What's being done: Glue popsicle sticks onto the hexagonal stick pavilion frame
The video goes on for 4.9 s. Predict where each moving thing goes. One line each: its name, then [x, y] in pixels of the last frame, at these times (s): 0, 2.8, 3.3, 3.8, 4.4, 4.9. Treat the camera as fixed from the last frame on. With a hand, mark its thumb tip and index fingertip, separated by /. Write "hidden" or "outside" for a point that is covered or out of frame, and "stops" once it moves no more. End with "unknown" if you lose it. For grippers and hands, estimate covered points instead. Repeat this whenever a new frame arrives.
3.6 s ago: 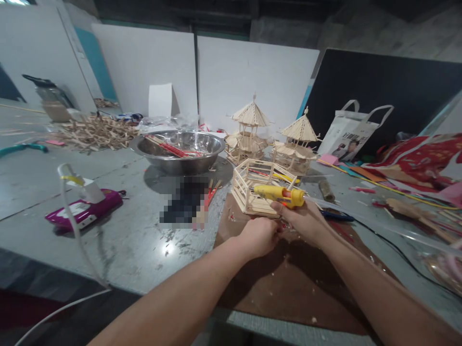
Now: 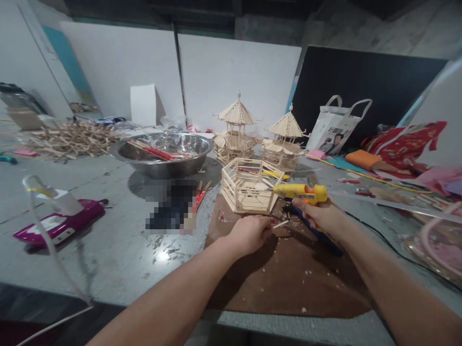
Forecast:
yellow hot glue gun: [306, 194] hidden hidden [317, 189] [273, 187] [269, 187]

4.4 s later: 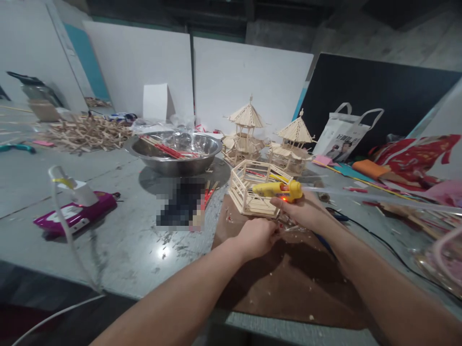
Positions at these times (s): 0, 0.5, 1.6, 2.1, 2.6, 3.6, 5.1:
yellow hot glue gun: [283, 190] [280, 190] hidden hidden [348, 202] hidden [336, 199]
short wooden stick: [288, 229] [288, 229] [288, 229] [287, 228] [288, 228] [283, 210] [264, 184]
left hand: [278, 237]/[275, 238] [278, 237]/[275, 237] [279, 236]/[277, 236] [278, 235]/[277, 236] [278, 235]/[276, 236] [268, 212]/[266, 217] [253, 178]/[256, 182]

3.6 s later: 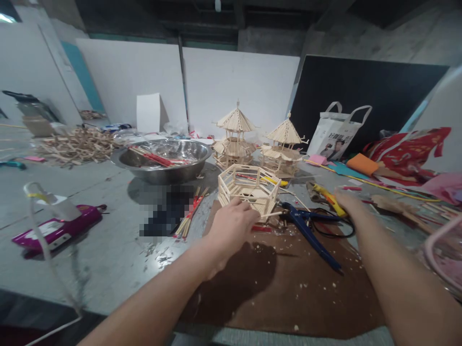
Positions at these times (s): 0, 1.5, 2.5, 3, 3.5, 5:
short wooden stick: [269, 215] [250, 190] [250, 198] stops
left hand: [254, 219]/[253, 223] [237, 185]/[242, 188] [239, 192]/[244, 193] [237, 193]/[243, 193] [237, 193]/[242, 192] [234, 195]/[231, 195]

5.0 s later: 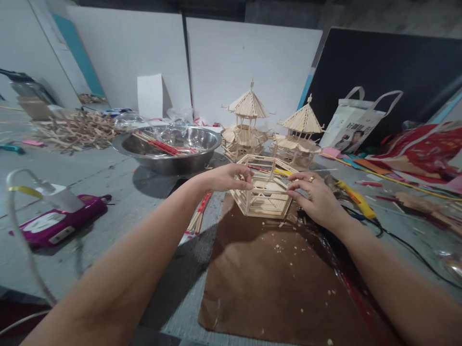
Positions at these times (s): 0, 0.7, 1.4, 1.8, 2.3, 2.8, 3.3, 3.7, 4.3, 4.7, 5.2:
left hand: [252, 188]/[248, 187] [251, 186]/[251, 190] [254, 185]/[251, 187] [254, 187]/[250, 187] [254, 187]/[251, 187] [258, 185]/[256, 185] [261, 187]/[258, 189] stops
right hand: [289, 191]/[288, 193] [289, 193]/[288, 194] [300, 185]/[295, 183] [294, 191]/[292, 189] [293, 190]/[291, 190] [295, 190]/[289, 187] [289, 191]/[285, 191] stops

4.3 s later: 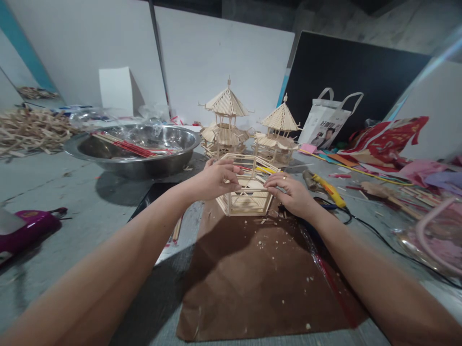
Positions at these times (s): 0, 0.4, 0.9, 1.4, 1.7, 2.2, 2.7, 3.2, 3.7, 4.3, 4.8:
short wooden stick: [250, 189] [251, 189] [250, 189] [253, 189] [257, 189] [260, 189] [258, 188] hidden hidden hidden hidden
left hand: [241, 189]/[238, 192] [240, 188]/[238, 191] [241, 188]/[238, 191] [250, 196]/[244, 192] [259, 193]/[251, 193] [258, 189]/[253, 190] [259, 189]/[253, 191] [258, 190]/[254, 190] [247, 191]/[247, 193] [207, 180]/[203, 174] [208, 183]/[213, 190]
right hand: [268, 189]/[264, 191] [267, 188]/[264, 191] [268, 189]/[264, 190] [267, 194]/[265, 190] [267, 195]/[267, 191] [268, 193]/[268, 192] [267, 196]/[263, 183] [299, 189]/[298, 191] [324, 197]/[323, 200] [298, 199]/[294, 194] [276, 164]/[274, 172]

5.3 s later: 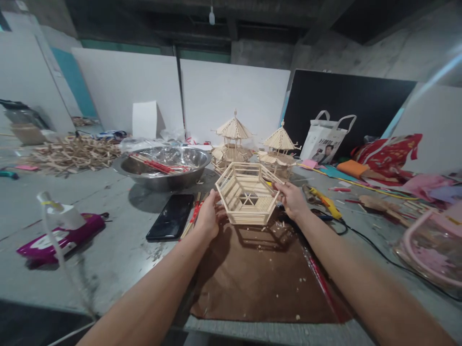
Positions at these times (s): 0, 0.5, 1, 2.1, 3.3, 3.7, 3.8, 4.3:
hexagonal stick pavilion frame: [247, 194] [257, 196] [256, 197] [255, 195] [244, 206] stops
left hand: [215, 191]/[225, 194] [213, 190]/[225, 190] [214, 190]/[225, 192] [212, 188]/[222, 188] [206, 188]/[215, 190] [211, 190]/[214, 195] [209, 190]/[214, 195] [206, 188]/[215, 189]
right hand: [275, 184]/[276, 184] [290, 200]/[289, 191] [290, 202]/[290, 192] unknown

